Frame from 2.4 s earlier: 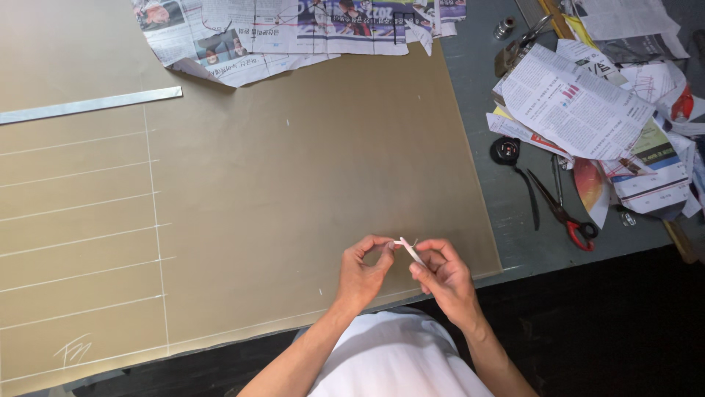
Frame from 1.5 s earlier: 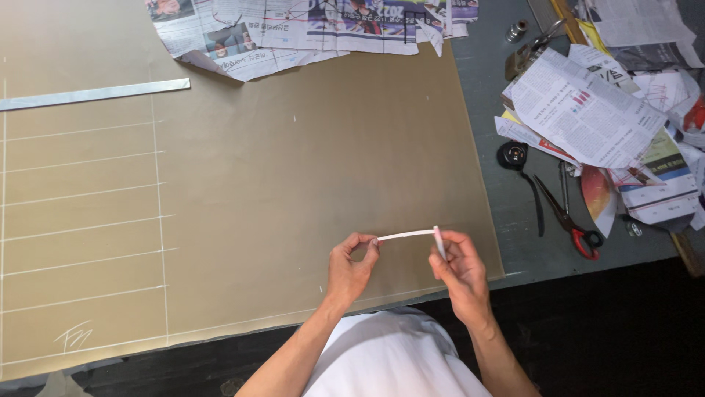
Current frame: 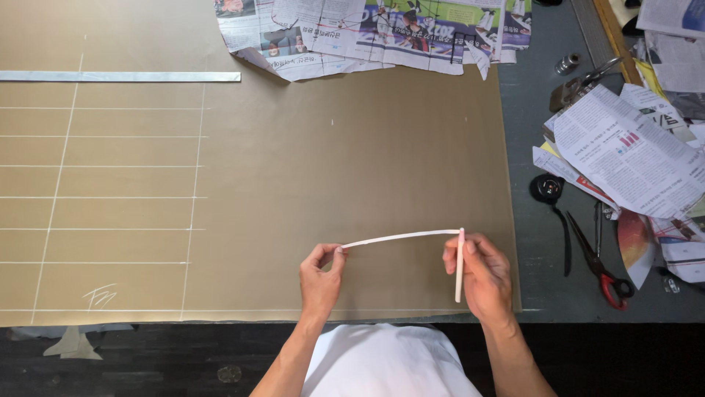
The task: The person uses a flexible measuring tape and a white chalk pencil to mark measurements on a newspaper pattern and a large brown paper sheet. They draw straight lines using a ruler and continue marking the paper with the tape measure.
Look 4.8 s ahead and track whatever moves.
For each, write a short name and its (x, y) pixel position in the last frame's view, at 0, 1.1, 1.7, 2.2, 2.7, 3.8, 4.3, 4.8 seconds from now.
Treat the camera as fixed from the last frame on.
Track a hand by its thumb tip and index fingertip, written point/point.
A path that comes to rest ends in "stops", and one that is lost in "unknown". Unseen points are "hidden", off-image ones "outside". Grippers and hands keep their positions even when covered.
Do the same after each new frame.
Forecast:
white chalk pencil: (459, 266) (394, 205) (397, 181) (424, 47) hidden hidden (423, 278) (429, 289)
thin white paper strip: (400, 236) (327, 220) (315, 206) hidden hidden hidden hidden hidden
newspaper pattern with drawn lines: (408, 33) (408, 33) (408, 33) outside (400, 71) (372, 157) (379, 164) (379, 164)
black tape measure with strap: (545, 189) (545, 189) (545, 189) (545, 189) (545, 189) (430, 244) (367, 259) (394, 267)
left hand: (340, 248)/(344, 251) (267, 267)/(269, 267) (253, 263)/(254, 262) (201, 283)/(198, 283) unknown
right hand: (465, 244)/(454, 239) (390, 188)/(380, 192) (385, 159)/(376, 163) (421, 55)/(422, 40) (370, 156)/(375, 146) (441, 223)/(435, 230) (403, 250)/(390, 263) (414, 259)/(401, 272)

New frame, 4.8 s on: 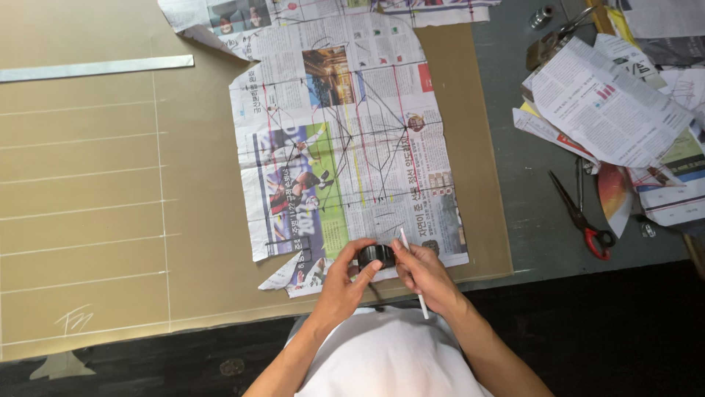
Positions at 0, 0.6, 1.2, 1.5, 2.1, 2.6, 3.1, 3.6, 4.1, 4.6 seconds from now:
white chalk pencil: (414, 273) (475, 189) (493, 187) (516, 215) (525, 213) (437, 220) (436, 183) stops
black tape measure with strap: (376, 257) (337, 223) (341, 199) (339, 201) (339, 205) (338, 207) (285, 212) (291, 213) (230, 214) (230, 217)
left hand: (382, 267)/(374, 246) (350, 233)/(349, 213) (349, 196)/(348, 191) (348, 199)/(347, 193) (345, 201)/(345, 198) (345, 204)/(344, 200) (295, 209)/(294, 204) (297, 211)/(296, 205) (238, 218)/(238, 212) (238, 219)/(240, 214)
right hand: (396, 245)/(384, 260) (449, 206)/(450, 198) (488, 182)/(493, 163) (520, 202)/(512, 189) (503, 204)/(503, 194) (429, 210)/(428, 197) (415, 180)/(413, 173) stops

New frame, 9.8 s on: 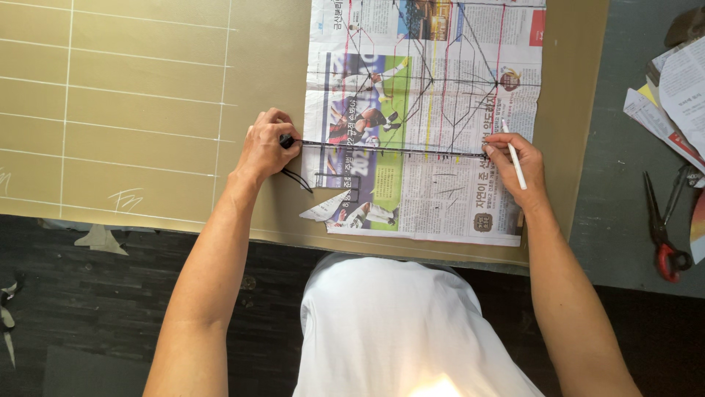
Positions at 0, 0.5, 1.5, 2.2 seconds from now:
white chalk pencil: (514, 159) (515, 159) (515, 158) (478, 147)
black tape measure with strap: (286, 140) (288, 140) (287, 142) (271, 142)
left hand: (295, 147)/(296, 141) (298, 147)/(296, 141) (299, 148)/(296, 143) (281, 148)/(284, 141)
right hand: (487, 150)/(487, 141) (486, 151)/(487, 142) (488, 150)/(487, 141) (452, 144)/(451, 136)

